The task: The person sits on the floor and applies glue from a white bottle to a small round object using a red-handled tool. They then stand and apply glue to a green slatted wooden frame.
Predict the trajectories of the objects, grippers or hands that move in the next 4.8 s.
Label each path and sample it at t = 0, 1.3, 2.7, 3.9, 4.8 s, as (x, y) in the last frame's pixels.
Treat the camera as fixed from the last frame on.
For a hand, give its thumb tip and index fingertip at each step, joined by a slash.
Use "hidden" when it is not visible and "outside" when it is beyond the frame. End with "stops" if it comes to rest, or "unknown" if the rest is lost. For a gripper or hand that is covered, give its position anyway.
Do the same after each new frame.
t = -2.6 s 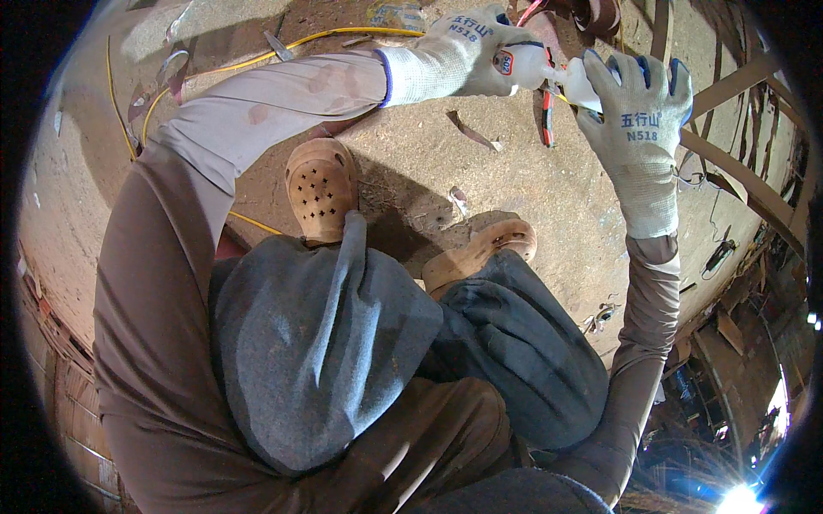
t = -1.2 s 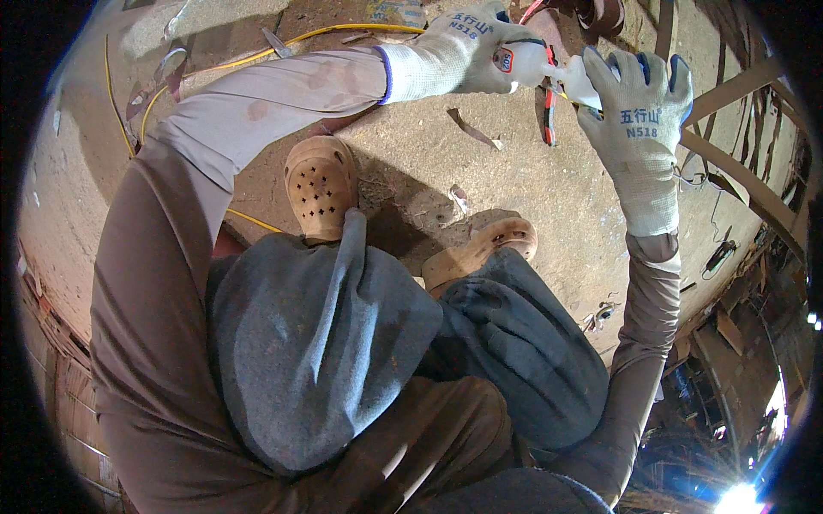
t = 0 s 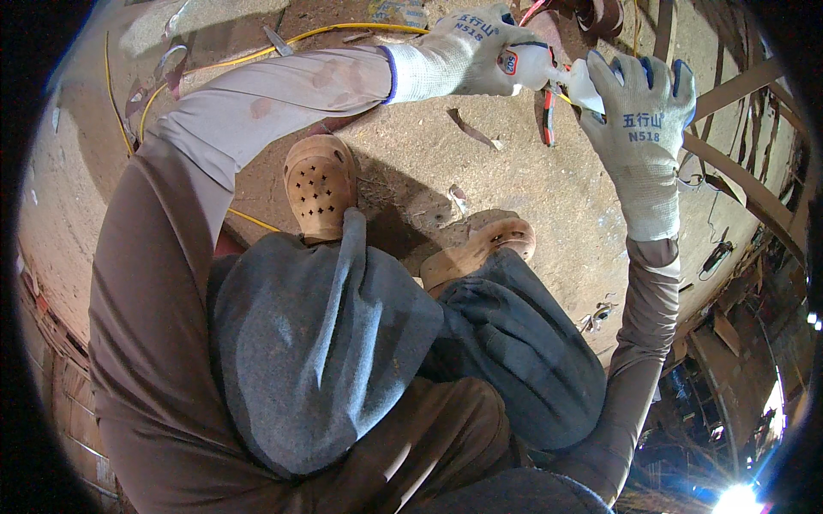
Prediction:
white glue bottle with red and blue label: (518, 63) (533, 69) (549, 84) (552, 78) (557, 78)
white plastic glue bottle: (595, 89) (605, 95) (616, 111) (620, 105) (620, 106)
left hand: (516, 83)/(532, 42) (530, 95)/(530, 49) (538, 104)/(552, 65) (551, 102)/(564, 67) (555, 102)/(579, 66)
right hand: (596, 107)/(593, 57) (608, 115)/(602, 61) (621, 130)/(612, 80) (629, 130)/(621, 69) (647, 105)/(643, 68)

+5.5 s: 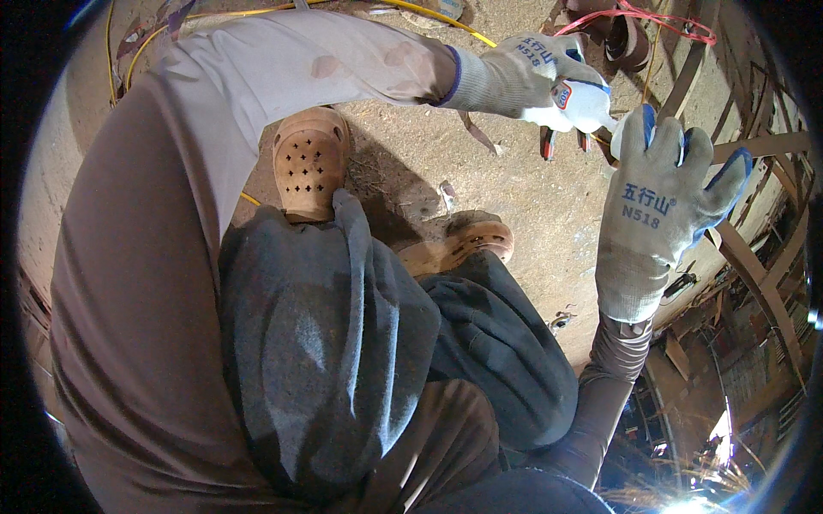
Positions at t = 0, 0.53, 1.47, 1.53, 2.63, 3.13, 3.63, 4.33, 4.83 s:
white glue bottle with red and blue label: (575, 99) (579, 98) (590, 100) (591, 99) (606, 100) (595, 100) (512, 124) (475, 126) (495, 103)
white plastic glue bottle: (631, 143) (649, 144) (665, 142) (667, 142) (697, 154) (689, 150) (589, 21) outside outside
left hand: (571, 126)/(601, 95) (572, 122)/(597, 85) (584, 121)/(608, 81) (586, 122)/(609, 81) (600, 123)/(626, 86) (595, 125)/(618, 87) (509, 142)/(534, 111) (480, 143)/(505, 113) (490, 128)/(517, 93)
right hand: (651, 159)/(659, 113) (634, 162)/(653, 117) (651, 159)/(666, 118) (653, 159)/(665, 116) (660, 162)/(663, 126) (664, 158)/(668, 121) (561, 33)/(590, 9) (535, 41)/(561, 31) (559, 110)/(590, 94)

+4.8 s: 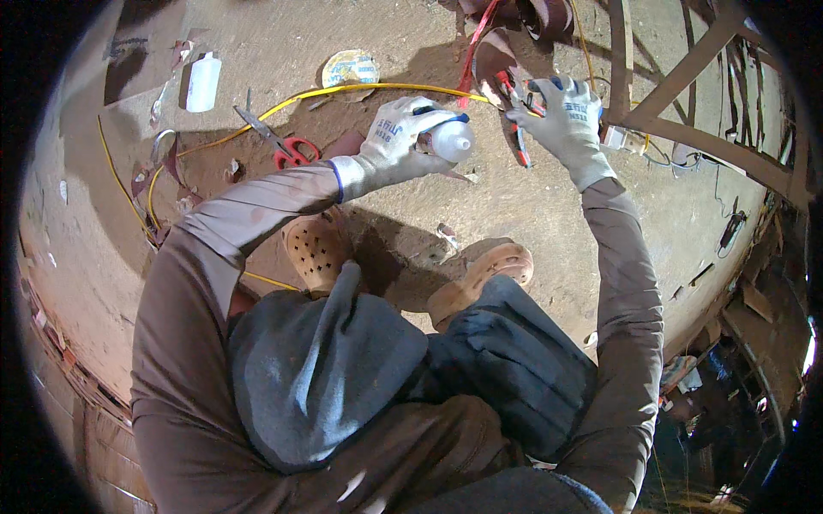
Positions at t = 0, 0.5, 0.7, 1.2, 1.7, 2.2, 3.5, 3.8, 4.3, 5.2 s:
white glue bottle with red and blue label: (446, 139) (456, 135) (456, 133) (450, 135) (460, 123) (472, 117) (499, 125) (499, 123) (508, 123) (478, 144)
red nozzle cap: hidden hidden hidden (510, 79) (514, 111) (505, 125) (527, 133) (528, 131) (526, 130) (498, 153)
left hand: (452, 164)/(461, 121) (459, 154)/(468, 115) (459, 148)/(470, 109) (451, 149)/(462, 106) (457, 140)/(464, 99) (472, 133)/(480, 94) (492, 140)/(505, 96) (493, 140)/(506, 95) (495, 139)/(509, 100) (469, 172)/(477, 129)
right hand: (517, 114)/(539, 82) (527, 117)/(552, 86) (531, 125)/(558, 96) (521, 100)/(533, 89) (541, 131)/(548, 121) (545, 140)/(545, 122) (534, 143)/(536, 120) (535, 135)/(533, 108) (533, 138)/(541, 122) (507, 156)/(509, 142)

